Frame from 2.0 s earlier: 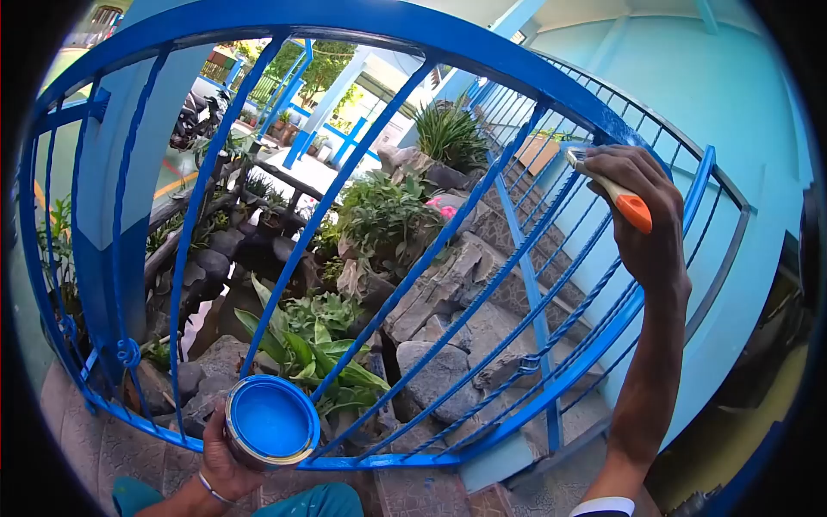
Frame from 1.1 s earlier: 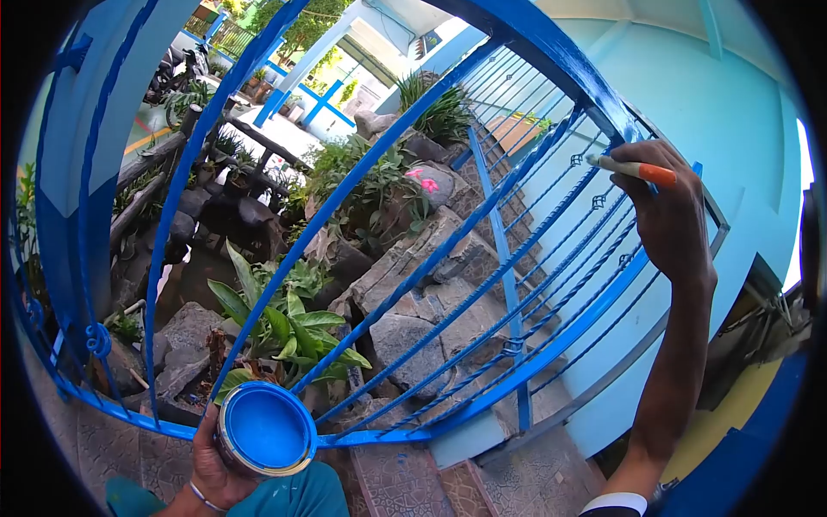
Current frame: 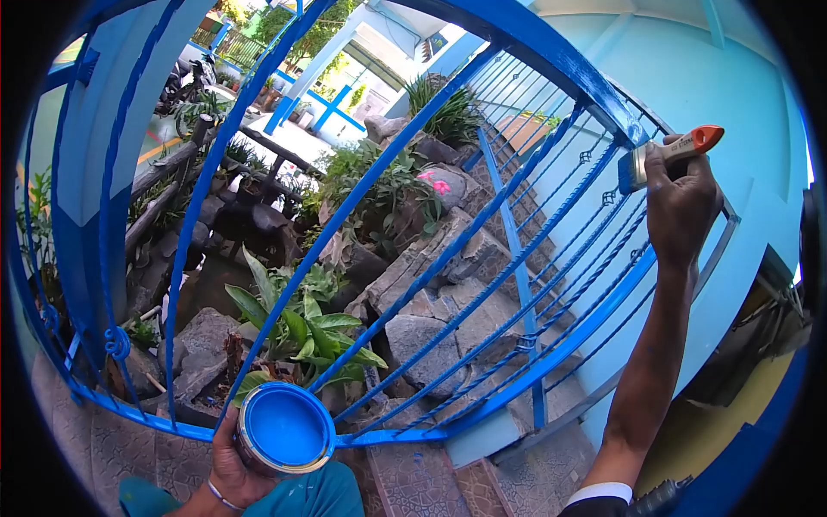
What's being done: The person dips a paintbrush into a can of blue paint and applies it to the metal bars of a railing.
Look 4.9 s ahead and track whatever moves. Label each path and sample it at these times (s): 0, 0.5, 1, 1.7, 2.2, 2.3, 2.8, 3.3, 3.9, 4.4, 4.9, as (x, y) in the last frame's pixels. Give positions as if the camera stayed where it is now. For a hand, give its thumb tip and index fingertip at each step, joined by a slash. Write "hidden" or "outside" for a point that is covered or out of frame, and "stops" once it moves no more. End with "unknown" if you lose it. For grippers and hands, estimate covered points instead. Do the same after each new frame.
paintbrush with orange-tipped handle: (664, 155) (624, 184) (609, 221) (525, 246) (489, 268) (516, 262) (485, 319) (517, 336) (509, 285) (460, 384) (339, 415)
right hand: (651, 143)/(663, 141) (611, 177)/(625, 173) (588, 227)/(599, 209) (506, 257)/(518, 239) (480, 275)/(492, 258) (498, 268)/(511, 254) (485, 328)/(477, 322) (490, 340)/(499, 319) (503, 283)/(497, 268) (436, 400)/(441, 381) (312, 427)/(319, 401)

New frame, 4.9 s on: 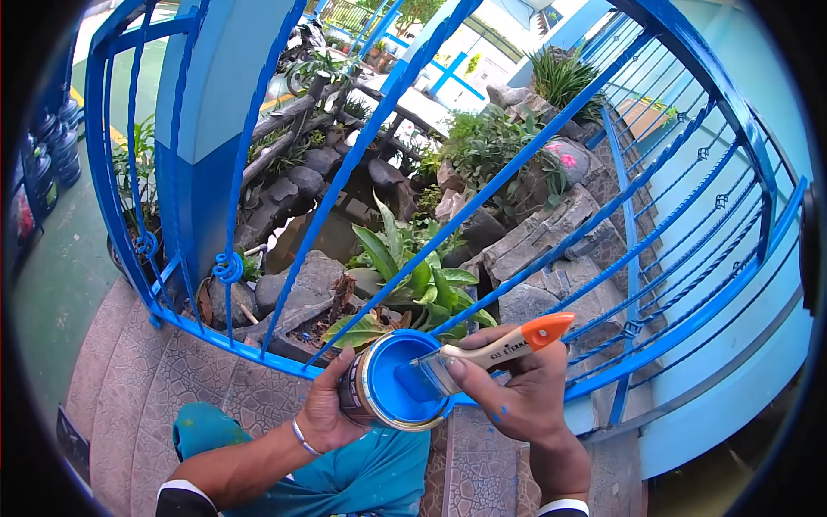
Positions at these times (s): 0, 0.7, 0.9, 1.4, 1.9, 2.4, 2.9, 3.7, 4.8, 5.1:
open can of blue paint: (399, 381) (401, 383) (401, 380) (396, 376) (390, 372) (380, 369) (373, 367) (369, 362) stops
paintbrush with orange-tipped handle: (481, 357) (542, 348) (598, 354) (620, 316) (516, 364) (484, 366) (490, 379) (474, 361) (445, 383) (397, 439)
left hand: (348, 344)/(394, 348) (351, 346)/(392, 348) (348, 343)/(392, 347) (340, 338)/(383, 340) (329, 333)/(379, 336) (315, 330)/(364, 333) (304, 328)/(355, 329) (296, 324)/(351, 325) (293, 326)/(343, 328) (298, 328)/(341, 329)
right hand: (450, 365)/(462, 340) (534, 343)/(552, 334) (604, 348)/(619, 341) (604, 307)/(619, 303) (513, 373)/(507, 354) (480, 375)/(470, 362) (483, 391)/(477, 382) (450, 374)/(447, 363) (425, 407)/(415, 396) (402, 422)/(396, 417)

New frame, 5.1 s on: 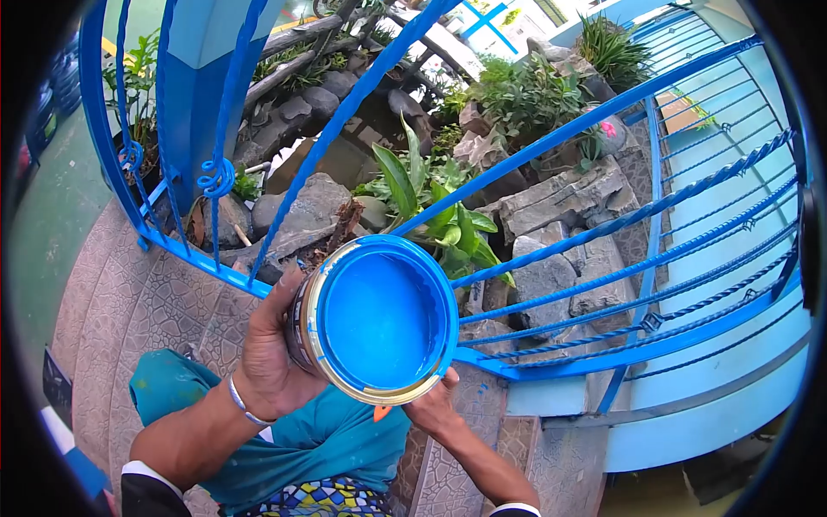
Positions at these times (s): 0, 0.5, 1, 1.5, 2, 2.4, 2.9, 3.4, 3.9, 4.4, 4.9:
open can of blue paint: (375, 321) (373, 323) (373, 324) (374, 325) (373, 323) (373, 326) (371, 326) (373, 330) (370, 331) (357, 324) (345, 309)
paintbrush with orange-tipped handle: (392, 401) hidden hidden hidden hidden (382, 400) (388, 407) (427, 404) (444, 364) (450, 351) (486, 358)
left hand: (291, 263)/(349, 269) (288, 266)/(347, 270) (286, 266)/(346, 269) (282, 267)/(343, 272) (288, 265)/(346, 271) (273, 266)/(343, 270) (287, 268)/(342, 274) (287, 271)/(346, 274) (276, 272)/(349, 274) (276, 289)/(351, 285) (297, 288)/(370, 298)
right hand: (399, 381)/(393, 375) (374, 371)/(369, 353) (358, 354)/(354, 336) (351, 361)/(343, 344) (386, 370)/(380, 353) (376, 387)/(369, 375) (386, 397)/(381, 384) (428, 383)/(431, 373) (434, 380)/(436, 373) (441, 356)/(450, 344) (475, 359)/(488, 354)

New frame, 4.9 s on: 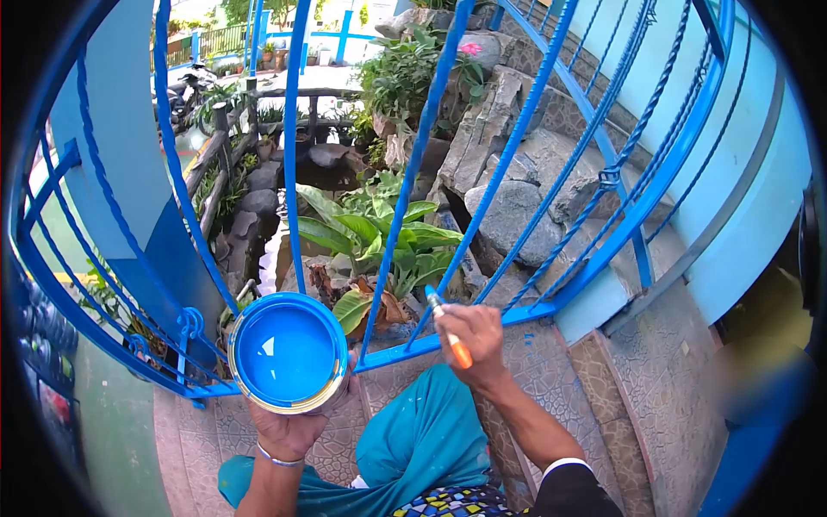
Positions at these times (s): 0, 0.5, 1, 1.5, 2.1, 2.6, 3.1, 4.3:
paintbrush with orange-tipped handle: (446, 324) (442, 334) (542, 247) (520, 129) (605, 65) (557, 130) (502, 227) (567, 150)
left hand: (248, 358)/(309, 336) (258, 351)/(316, 329) (241, 353)/(315, 333) (230, 358)/(306, 323) stops
right hand: (440, 331)/(440, 321) (441, 342)/(436, 328) (534, 267)/(564, 248) (536, 139)/(544, 128) (575, 69)/(612, 51) (533, 150)/(562, 118) (497, 241)/(517, 213) (552, 131)/(554, 125)

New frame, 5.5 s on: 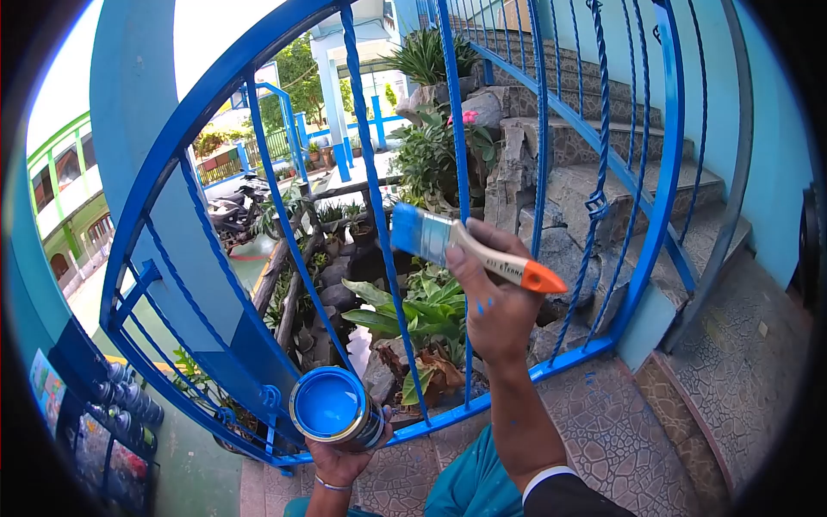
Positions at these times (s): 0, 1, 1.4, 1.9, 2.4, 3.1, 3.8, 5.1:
open can of blue paint: (335, 408) (350, 409) (366, 410) (366, 409) (369, 408) (340, 404) (325, 402) (323, 401)
paintbrush with orange-tipped handle: (470, 248) (405, 341) (324, 366) (379, 341) (463, 322) (454, 316) (445, 311) (457, 299)
left hand: (303, 407)/(358, 394) (309, 409)/(357, 389) (318, 413)/(358, 391) (323, 409)/(366, 389) (330, 413)/(373, 392) (313, 407)/(361, 385) (301, 405)/(351, 385) (303, 406)/(349, 386)
right hand: (453, 245)/(465, 225) (395, 353)/(408, 317) (319, 385)/(318, 358) (365, 348)/(377, 331) (467, 314)/(481, 302) (435, 317)/(445, 299) (420, 311)/(433, 292) (458, 301)/(468, 283)

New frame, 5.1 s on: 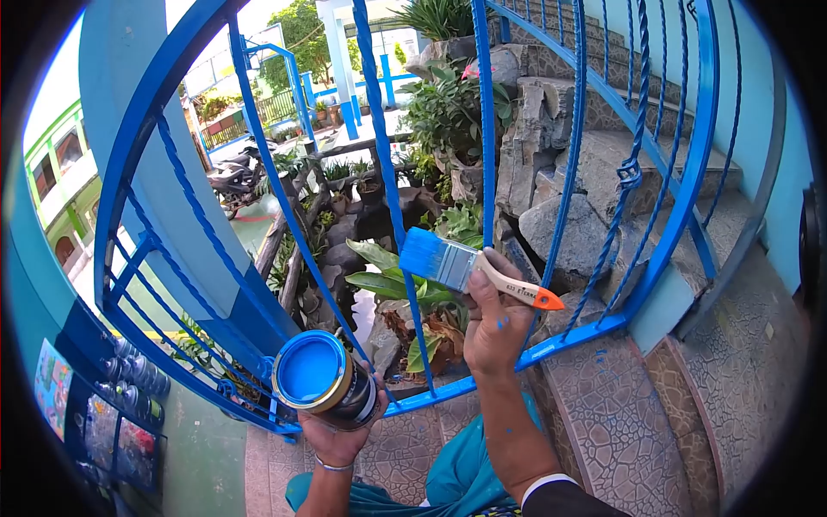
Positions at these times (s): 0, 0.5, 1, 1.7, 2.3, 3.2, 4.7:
paintbrush with orange-tipped handle: (476, 270) (471, 337) (468, 349) (466, 319) (393, 287) (364, 332) (264, 124)
left hand: (301, 385)/(351, 362) (298, 384)/(355, 363) (296, 386)/(350, 364) (300, 383)/(354, 361) (289, 388)/(321, 358) (286, 391)/(315, 363) (278, 387)/(311, 357)
right hand: (476, 273)/(488, 252) (459, 334)/(465, 323) (455, 344)/(462, 332) (455, 318)/(463, 299) (393, 295)/(368, 285) (366, 323)/(345, 305) (262, 134)/(268, 118)

